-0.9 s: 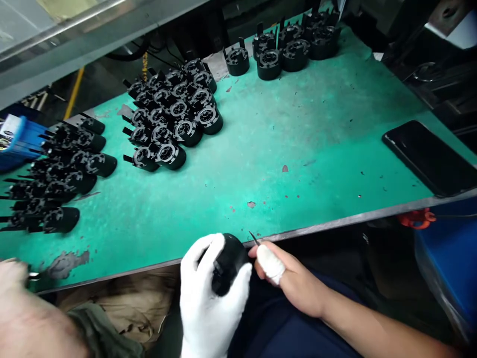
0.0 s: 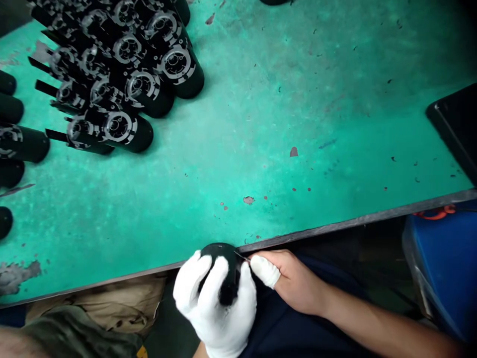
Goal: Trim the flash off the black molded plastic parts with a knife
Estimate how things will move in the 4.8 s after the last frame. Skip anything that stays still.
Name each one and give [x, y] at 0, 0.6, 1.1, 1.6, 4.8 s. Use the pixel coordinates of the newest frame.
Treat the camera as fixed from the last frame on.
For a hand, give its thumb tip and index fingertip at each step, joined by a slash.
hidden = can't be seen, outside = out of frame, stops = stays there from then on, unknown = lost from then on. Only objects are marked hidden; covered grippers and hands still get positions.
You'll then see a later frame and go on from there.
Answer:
black round molded plastic part: [220, 271] [222, 271] [223, 275] [224, 275] [125, 115]
left hand: [239, 263]/[229, 262] [240, 264]/[230, 269] [240, 267]/[238, 276] [242, 264]/[237, 277] [139, 121]/[120, 91]
right hand: [253, 261]/[263, 282] [252, 258]/[251, 275] [251, 264]/[260, 282] [252, 263]/[256, 281] unknown

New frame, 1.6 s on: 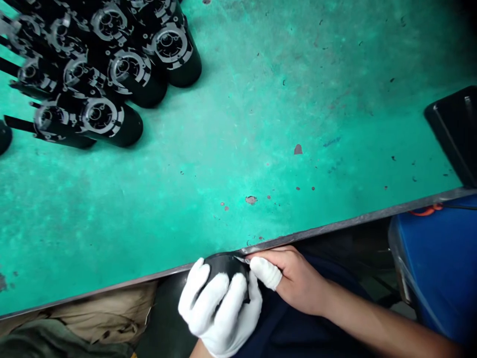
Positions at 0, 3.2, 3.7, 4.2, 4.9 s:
small trimming knife: [244, 261] hidden outside [291, 154] [292, 192]
black round molded plastic part: [225, 279] [117, 105] [128, 110] [139, 114] [139, 114]
black round molded plastic part: outside outside outside [244, 184] [258, 210]
left hand: [243, 267]/[242, 283] [129, 110]/[104, 72] unknown

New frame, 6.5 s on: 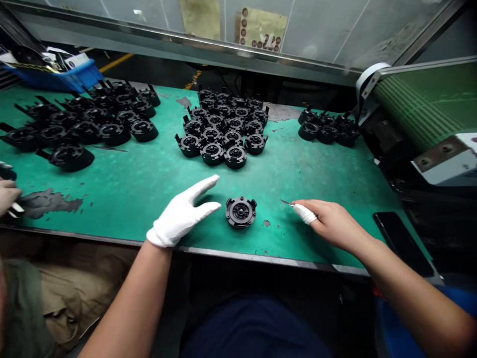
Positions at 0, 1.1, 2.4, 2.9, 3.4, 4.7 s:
small trimming knife: [291, 205] [286, 195] hidden [305, 137] [277, 171] hidden
black round molded plastic part: [241, 213] [241, 217] hidden [125, 144] stops
black round molded plastic part: [309, 130] [309, 130] [309, 130] [309, 130] [273, 169] [265, 220]
left hand: [221, 206]/[218, 179] [248, 227]/[234, 192] unknown
right hand: [304, 213]/[290, 206] [291, 204]/[287, 197] unknown

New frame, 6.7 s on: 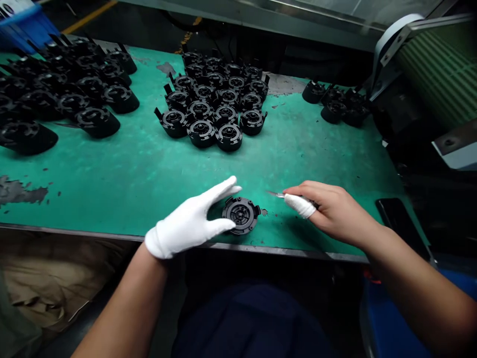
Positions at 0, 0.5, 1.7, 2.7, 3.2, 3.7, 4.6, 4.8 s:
small trimming knife: [282, 196] [269, 209] [259, 217] [261, 216] [260, 216] [265, 218] [253, 217] [253, 209]
left hand: [239, 229]/[236, 180] [255, 230]/[236, 192] [264, 232]/[238, 191] [266, 233]/[239, 193] [265, 229]/[238, 192] [258, 243]/[249, 188] [262, 227]/[237, 185] [262, 228]/[235, 184]
right hand: [294, 204]/[282, 198] [296, 205]/[279, 198] [287, 228]/[264, 216] [277, 221]/[262, 216] [287, 227]/[266, 216] [280, 227]/[268, 222] [272, 223]/[259, 219] [276, 218]/[262, 214]

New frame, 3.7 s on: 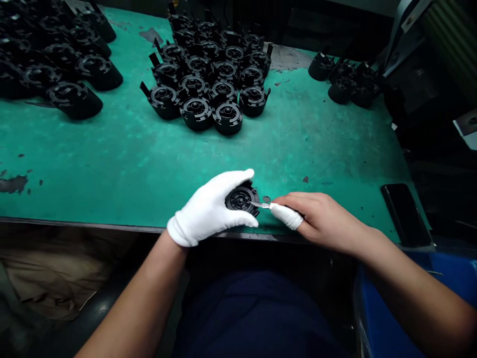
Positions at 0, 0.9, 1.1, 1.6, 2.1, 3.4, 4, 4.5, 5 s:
small trimming knife: [267, 206] [254, 205] [254, 196] [257, 189] [259, 207] [257, 204] [259, 205] [260, 193] [257, 192]
left hand: [260, 231]/[251, 174] [265, 216]/[237, 171] [265, 216]/[235, 170] [266, 218]/[236, 171] [266, 217]/[236, 170] [268, 219]/[239, 172] [269, 221]/[240, 174] [266, 218]/[239, 176] [267, 218]/[242, 177]
right hand: [283, 215]/[270, 210] [275, 211]/[260, 207] [278, 206]/[264, 202] [280, 200]/[270, 197] [283, 224]/[265, 220] [287, 215]/[272, 213] [286, 212]/[282, 218] [278, 196]/[264, 192] [277, 192]/[265, 189]

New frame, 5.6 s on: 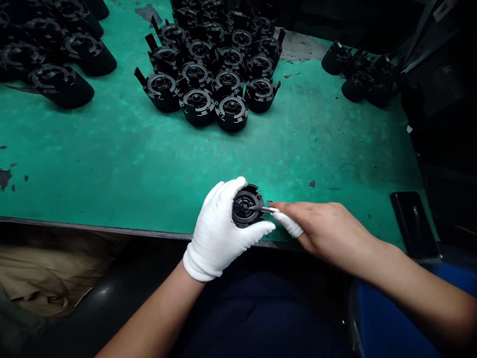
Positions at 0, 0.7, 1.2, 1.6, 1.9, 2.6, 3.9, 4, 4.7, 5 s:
small trimming knife: [268, 210] [276, 179] [281, 210] [279, 215] [278, 220] [282, 204] [280, 212] [271, 212] [271, 199] [281, 215]
black round molded plastic part: [247, 207] [259, 210] [261, 210] [260, 210] [260, 210] [259, 209] [258, 212] [258, 213] [259, 210] [260, 209]
left hand: [273, 228]/[247, 183] [280, 250]/[242, 205] [278, 232]/[256, 185] [279, 231]/[255, 186] [278, 229]/[254, 187] [269, 244]/[232, 195] [277, 228]/[250, 190] [277, 227]/[252, 190] [277, 224]/[254, 198] [280, 224]/[254, 202]
right hand: [297, 225]/[271, 209] [289, 202]/[273, 186] [306, 228]/[279, 211] [307, 237]/[283, 213] [306, 242]/[278, 219] [299, 217]/[275, 204] [297, 224]/[279, 212] [293, 222]/[276, 208] [293, 211]/[276, 198] [301, 226]/[284, 212]

